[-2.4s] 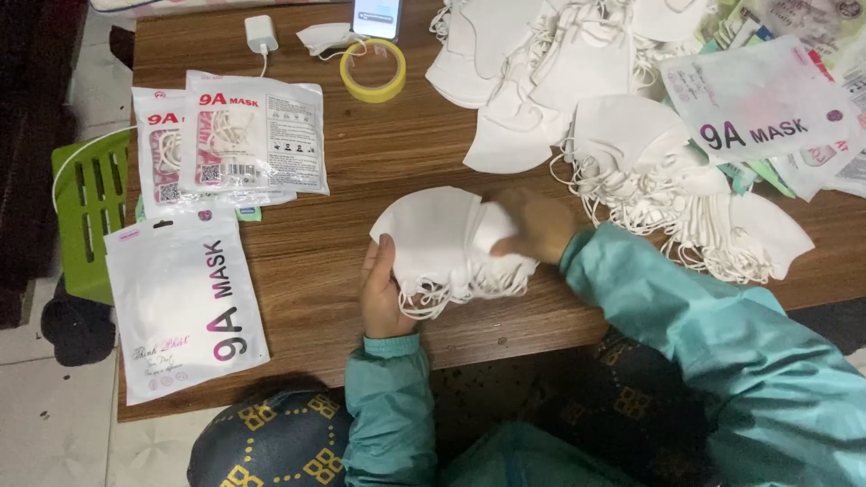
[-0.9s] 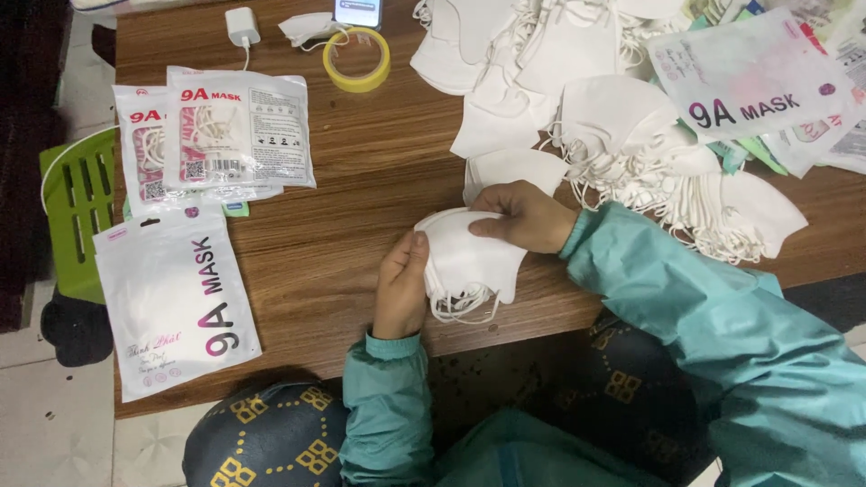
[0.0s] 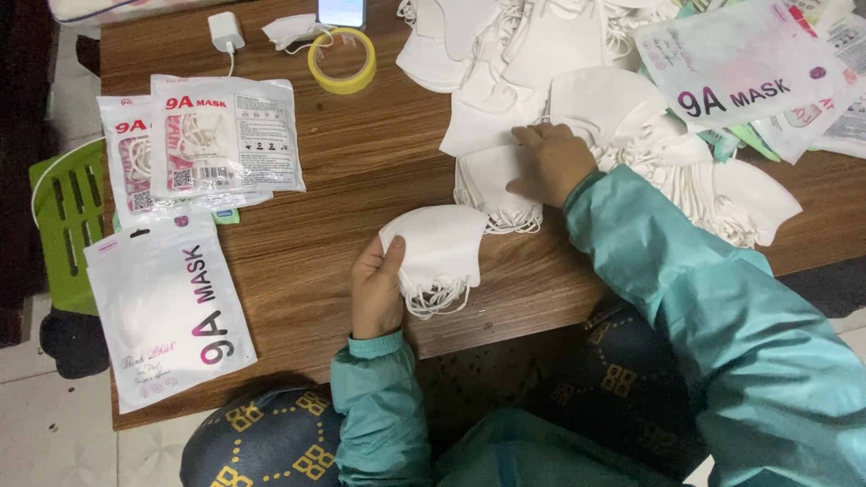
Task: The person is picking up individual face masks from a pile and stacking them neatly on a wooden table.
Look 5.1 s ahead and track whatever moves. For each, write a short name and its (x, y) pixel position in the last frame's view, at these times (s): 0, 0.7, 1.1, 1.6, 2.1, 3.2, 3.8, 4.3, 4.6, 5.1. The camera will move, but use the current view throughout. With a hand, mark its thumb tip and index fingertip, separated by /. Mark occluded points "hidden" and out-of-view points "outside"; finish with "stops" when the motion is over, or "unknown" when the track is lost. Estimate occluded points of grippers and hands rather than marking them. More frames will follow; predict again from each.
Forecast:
stack of white face masks: (436, 250) (424, 246) (433, 257) (447, 258) (422, 246) (433, 253) (432, 252) (429, 250) (420, 261) (446, 258)
white face mask: hidden (494, 167) (458, 244) (452, 250) hidden hidden hidden hidden hidden hidden
white face mask: hidden hidden hidden hidden hidden hidden hidden (498, 175) (471, 238) (453, 252)
right hand: (510, 185)/(514, 131) (514, 141)/(523, 131) (470, 212)/(469, 204) (466, 211)/(463, 210) (508, 190)/(508, 138) (517, 184)/(515, 141) (525, 161)/(527, 158) (521, 147)/(515, 136) (475, 206)/(472, 197) (459, 214)/(456, 208)

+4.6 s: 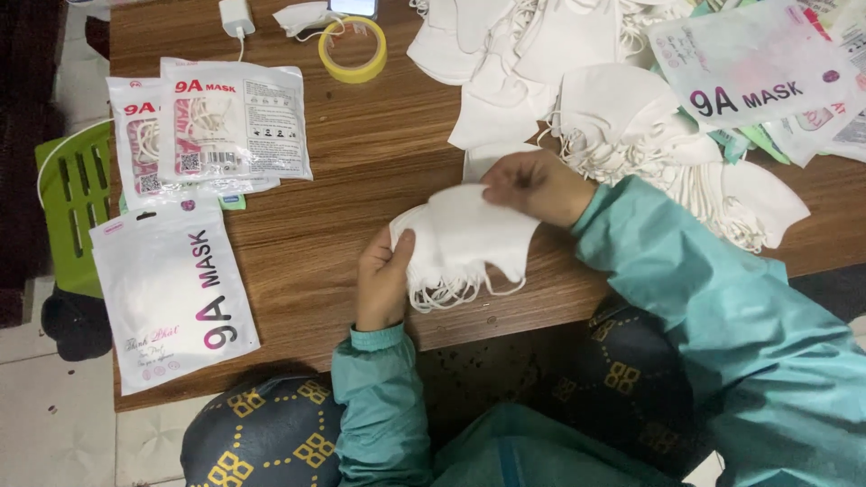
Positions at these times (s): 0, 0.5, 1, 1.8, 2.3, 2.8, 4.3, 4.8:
stack of white face masks: (428, 254) (454, 252) (441, 244) (437, 243) (455, 258) (436, 234) (462, 253) (451, 242)
white face mask: (480, 233) (461, 246) hidden hidden hidden hidden hidden hidden
white face mask: hidden hidden hidden (505, 161) (467, 250) hidden hidden hidden
white face mask: hidden hidden hidden hidden hidden hidden (468, 241) (452, 234)
left hand: (406, 230)/(407, 215) (420, 233)/(423, 220) (404, 227)/(406, 216) (403, 230)/(404, 217) (431, 235)/(432, 224) (397, 222)/(408, 207) (430, 231)/(429, 217) (415, 231)/(412, 215)
right hand: (485, 200)/(482, 191) (468, 208)/(465, 202) (509, 189)/(518, 135) (531, 126)/(537, 123) (468, 217)/(468, 211) (505, 200)/(510, 140) (481, 208)/(480, 198) (510, 170)/(512, 147)

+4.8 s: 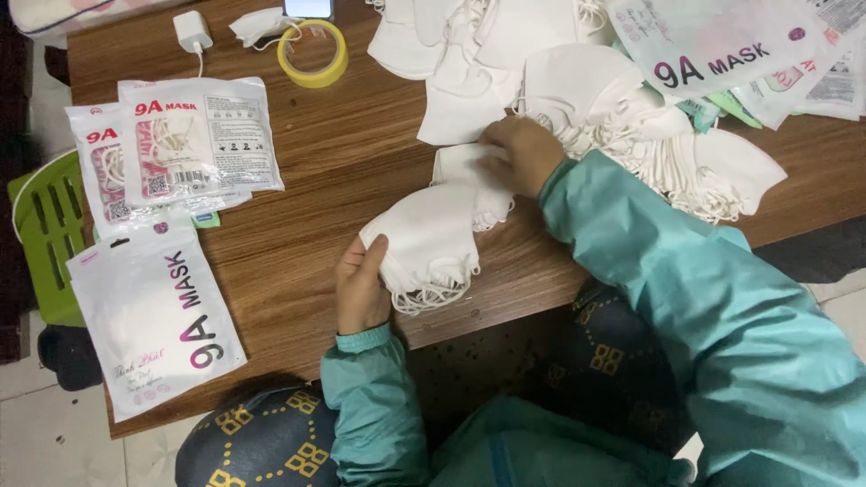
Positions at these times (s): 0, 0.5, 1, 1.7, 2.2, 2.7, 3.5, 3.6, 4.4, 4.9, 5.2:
stack of white face masks: (425, 241) (431, 242) (427, 253) (420, 247) (406, 240) (414, 259) (409, 242) (399, 244) (417, 246) stops
white face mask: hidden hidden (467, 177) (423, 239) hidden hidden hidden hidden hidden hidden hidden
white face mask: hidden hidden hidden hidden hidden (455, 231) (409, 234) hidden hidden hidden hidden
white face mask: hidden hidden hidden hidden hidden hidden hidden hidden (476, 164) (449, 243) (439, 243)
left hand: (386, 234)/(383, 218) (395, 243)/(379, 212) (403, 246)/(402, 229) (384, 240)/(386, 236) (353, 237)/(356, 224) (378, 236)/(385, 218) (357, 236)/(368, 221) (340, 228)/(351, 219) (370, 234)/(384, 225) (390, 233)/(401, 219) (394, 237)/(396, 221)
right hand: (478, 162)/(478, 139) (492, 178)/(487, 138) (483, 157)/(481, 148) (484, 186)/(484, 138) (488, 164)/(484, 155) (460, 187)/(452, 175) (463, 171)/(462, 162) (478, 173)/(482, 139) (488, 126)/(493, 127) (450, 214)/(447, 205) (447, 203)/(447, 199)

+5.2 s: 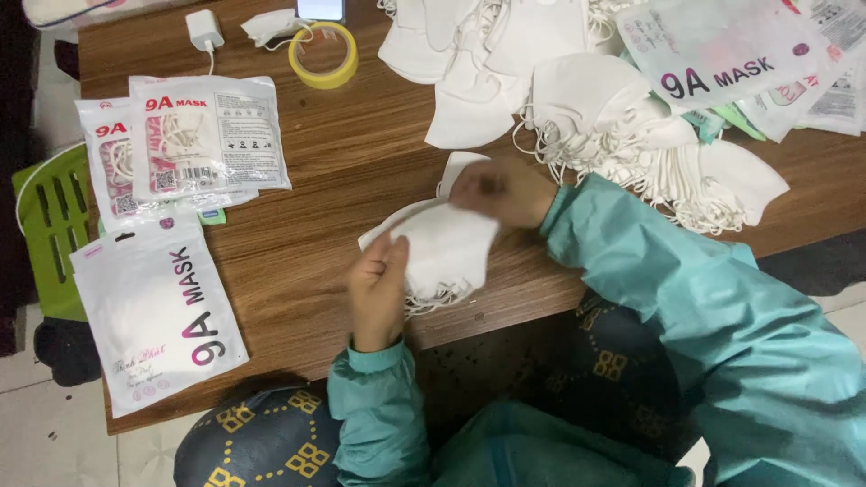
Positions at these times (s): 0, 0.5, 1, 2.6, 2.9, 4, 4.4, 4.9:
stack of white face masks: (422, 249) (417, 239) (419, 247) (375, 241) (394, 245) (410, 257) (405, 252) (466, 189)
white face mask: hidden hidden (480, 185) (480, 185) (480, 185) (439, 252) (288, 245) (366, 244)
left hand: (402, 238)/(404, 223) (369, 222)/(375, 213) (374, 237)/(375, 225) (366, 258)/(342, 236) (359, 239)/(351, 224) (391, 232)/(396, 227) (251, 273)/(250, 261) (316, 243)/(324, 232)
right hand: (455, 207)/(455, 202) (495, 187)/(493, 148) (513, 117)/(511, 103) unknown

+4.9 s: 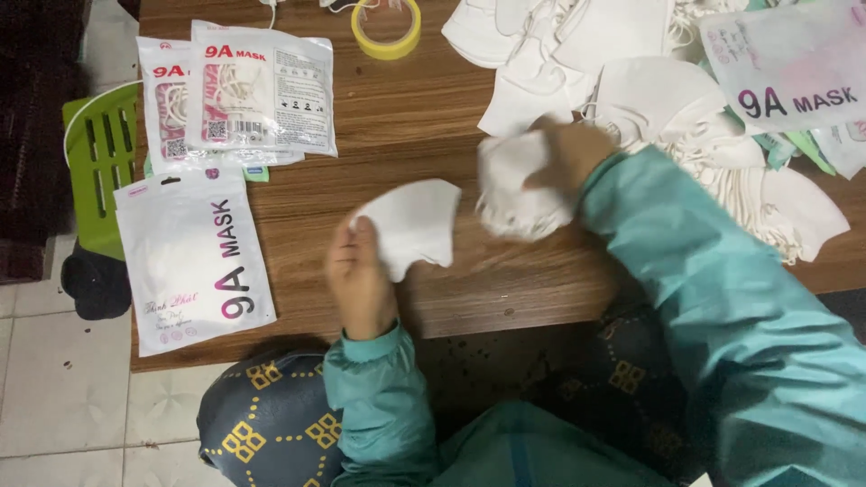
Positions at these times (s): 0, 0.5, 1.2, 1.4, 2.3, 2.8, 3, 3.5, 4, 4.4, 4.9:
stack of white face masks: (522, 183) (557, 142) stops
white face mask: (410, 225) (481, 232) (482, 232) (479, 230) hidden hidden hidden hidden hidden hidden hidden
white face mask: hidden hidden hidden (546, 148) (492, 232) (490, 230) (491, 230) (486, 228) hidden hidden hidden
white face mask: hidden hidden hidden hidden hidden hidden hidden (558, 136) (495, 229) stops
left hand: (360, 217)/(368, 207) (442, 211)/(454, 204) stops
right hand: (522, 188)/(536, 133) (570, 148)/(575, 105) (580, 134)/(577, 117) (561, 133)/(565, 123) (516, 177)/(514, 157) (561, 154)/(580, 96) (562, 154)/(581, 106) (584, 124)/(574, 120) (497, 190)/(493, 183) (490, 197)/(490, 191) (572, 149)/(579, 117)

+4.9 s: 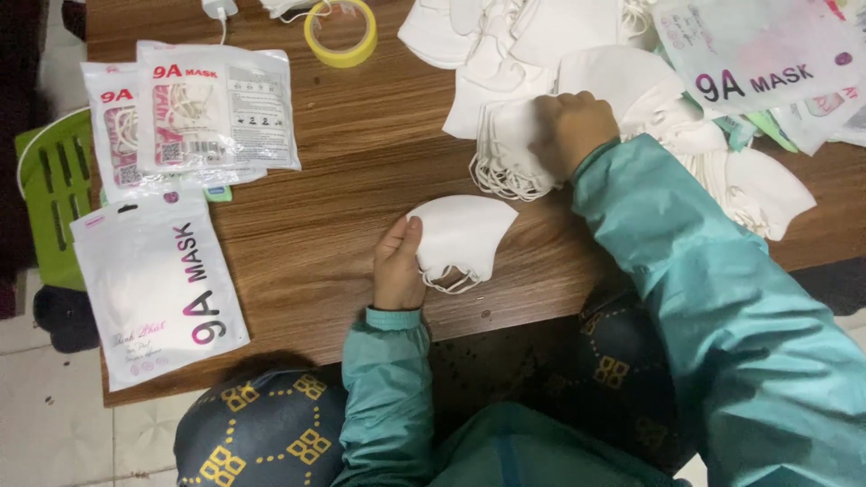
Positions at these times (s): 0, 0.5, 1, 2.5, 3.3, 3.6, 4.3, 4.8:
right hand: (539, 146)/(543, 114) (558, 116)/(558, 117) (568, 113)/(563, 113) (544, 132)/(544, 107) (470, 199)/(472, 186) (467, 197)/(468, 187) (533, 143)/(554, 77) (497, 169)/(494, 158)

